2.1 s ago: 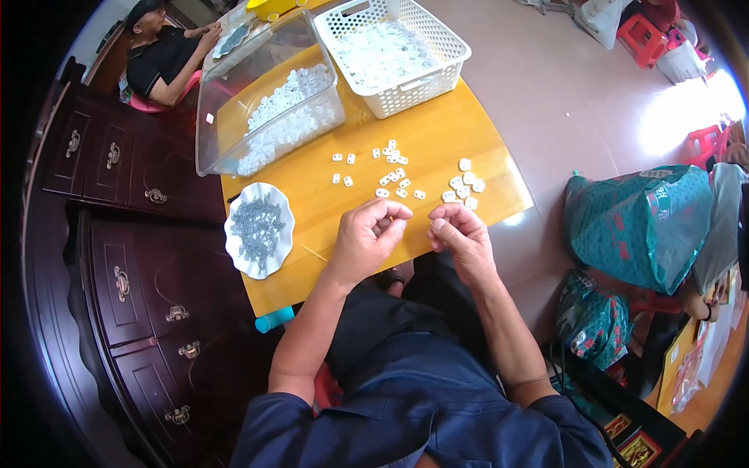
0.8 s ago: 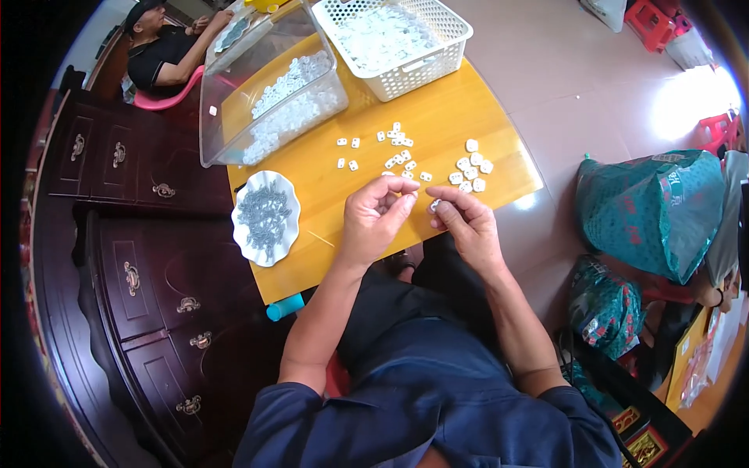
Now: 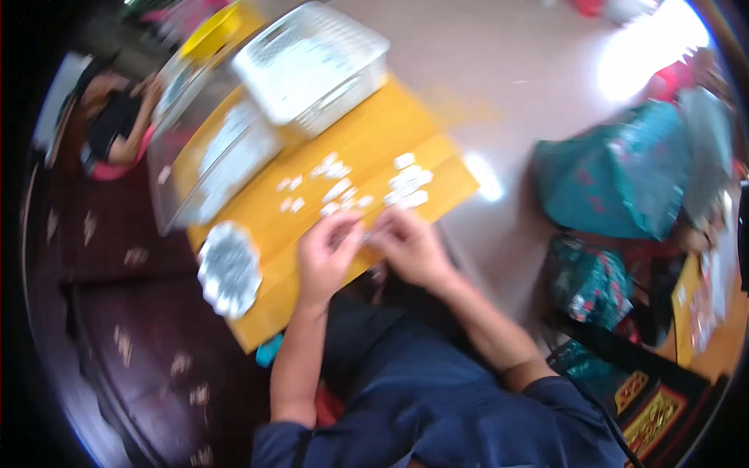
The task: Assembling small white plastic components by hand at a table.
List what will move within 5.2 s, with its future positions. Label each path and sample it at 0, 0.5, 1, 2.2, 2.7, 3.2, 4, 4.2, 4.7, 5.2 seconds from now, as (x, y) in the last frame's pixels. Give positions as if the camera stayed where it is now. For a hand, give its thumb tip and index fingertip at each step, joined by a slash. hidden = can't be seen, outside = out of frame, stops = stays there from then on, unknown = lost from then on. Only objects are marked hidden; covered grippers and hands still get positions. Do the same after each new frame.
small white two-hole plastic insert: (329, 209) (329, 209) (329, 209) (329, 209) (329, 209) (329, 209) (329, 209) (332, 216) (340, 230) (348, 241)
left hand: (357, 231)/(357, 219) (350, 232)/(347, 217) (363, 239)/(365, 224) (352, 235)/(353, 238) (356, 240)/(355, 241) (357, 242)/(358, 242) (328, 220)/(324, 210) (326, 214)/(322, 209) (338, 235)/(340, 222) (348, 248)/(349, 231)

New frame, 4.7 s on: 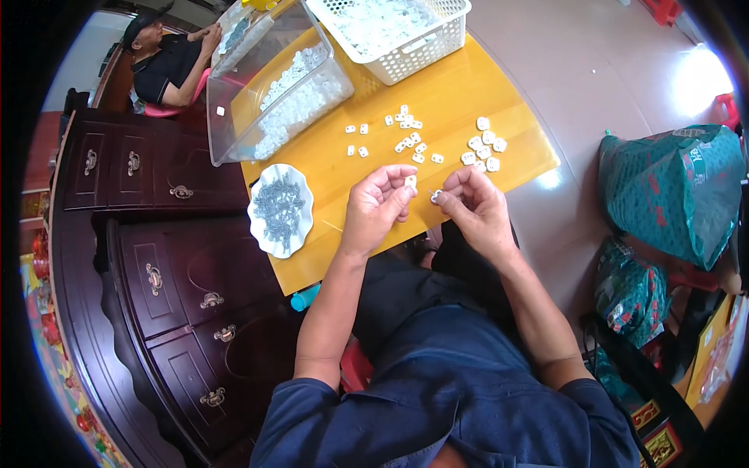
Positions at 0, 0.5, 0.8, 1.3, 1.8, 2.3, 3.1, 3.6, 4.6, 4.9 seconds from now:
small white two-hole plastic insert: (411, 181) (418, 194) (419, 198) (424, 201) (428, 199) (433, 194) (437, 191) (443, 190) hidden hidden
left hand: (408, 186)/(412, 173) (416, 201)/(420, 183) (419, 204)/(427, 187) (421, 209)/(430, 191) (431, 210)/(438, 188) (442, 205)/(438, 183) (441, 200)/(438, 184) (445, 197)/(443, 184) (476, 187)/(474, 168) (485, 184)/(488, 162)
right hand: (440, 196)/(448, 192) (435, 201)/(442, 193) (435, 202)/(440, 194) (435, 202)/(439, 192) (438, 196)/(443, 189) (444, 191)/(445, 175) (461, 179)/(457, 170) (456, 184)/(454, 172) (525, 193)/(519, 190) (521, 189)/(496, 191)

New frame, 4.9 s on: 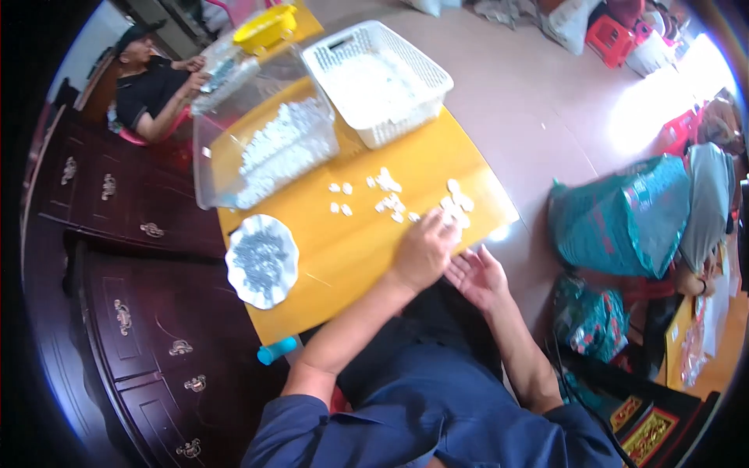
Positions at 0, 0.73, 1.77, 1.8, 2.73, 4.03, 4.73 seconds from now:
bunch of assembled white square pieces: (458, 204) (458, 204) (458, 204) (458, 204) (477, 256) hidden hidden
left hand: (456, 241)/(458, 222) (448, 237)/(458, 222) (466, 271)/(480, 254) (469, 273)/(484, 257) (483, 218)/(474, 177) (506, 265)/(515, 250) (493, 300)/(501, 283)
right hand: (484, 244)/(462, 247) (453, 227)/(436, 219) (455, 241)/(452, 241) (453, 247)/(449, 246) (470, 224)/(454, 215) (489, 232)/(485, 224) (482, 260)/(472, 259)

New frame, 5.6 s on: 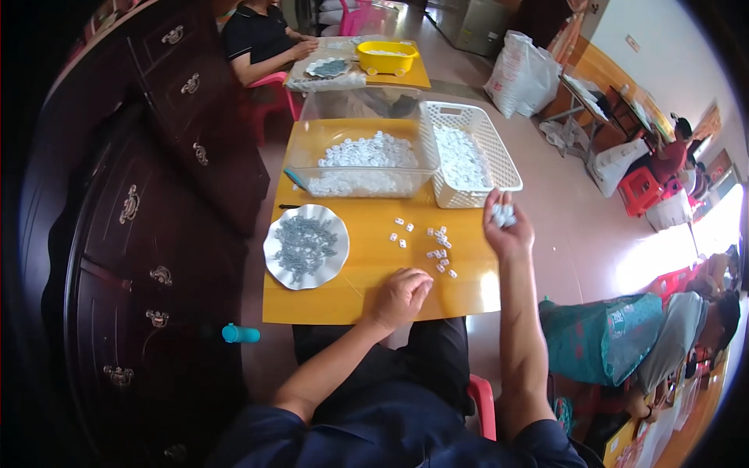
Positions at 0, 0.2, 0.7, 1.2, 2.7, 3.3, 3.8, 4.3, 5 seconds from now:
bunch of assembled white square pieces: (502, 215) (497, 167) hidden hidden hidden hidden hidden hidden hidden
handful of white plastic parts: hidden hidden hidden hidden hidden hidden (380, 145) (370, 133) (357, 141)
left hand: (429, 283)/(429, 280) (431, 285)/(431, 284) (381, 191)/(386, 187) (357, 156)/(356, 142) (403, 161)/(397, 158) (410, 182)/(401, 184) (389, 153)/(381, 156) (380, 143)/(371, 144) (362, 148)/(354, 146)
right hand: (515, 204)/(505, 191) (514, 150)/(499, 150) (479, 237)/(472, 233) (461, 268)/(455, 265) (387, 195)/(395, 184) (382, 197)/(393, 184) (409, 251)/(413, 236) (707, 273)/(706, 264) (466, 276)/(470, 268)

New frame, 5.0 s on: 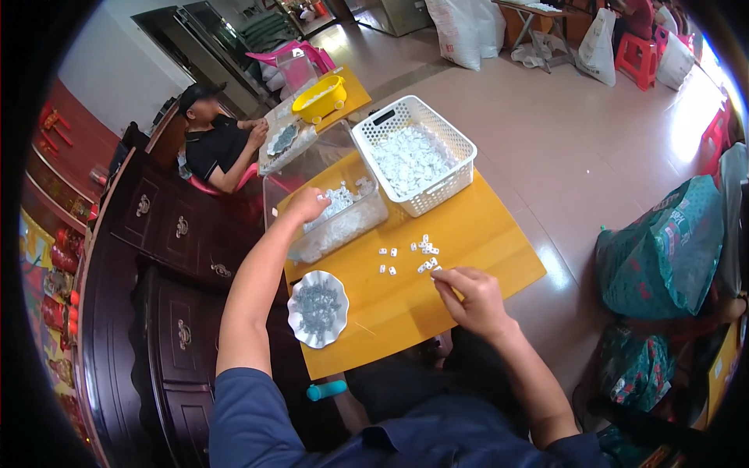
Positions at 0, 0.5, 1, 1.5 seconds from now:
handful of white plastic parts: (322, 197) (315, 185) (390, 246) (417, 264)
cluster of white two-hole inserts: (429, 267) (434, 275) (439, 283) (436, 292)
left hand: (329, 200)/(323, 201) (324, 185)/(320, 185) (404, 245)/(399, 243) (426, 264)/(421, 254)
right hand: (445, 281)/(443, 273) (420, 294)/(422, 263) (405, 321)/(409, 283) (432, 306)/(432, 278)

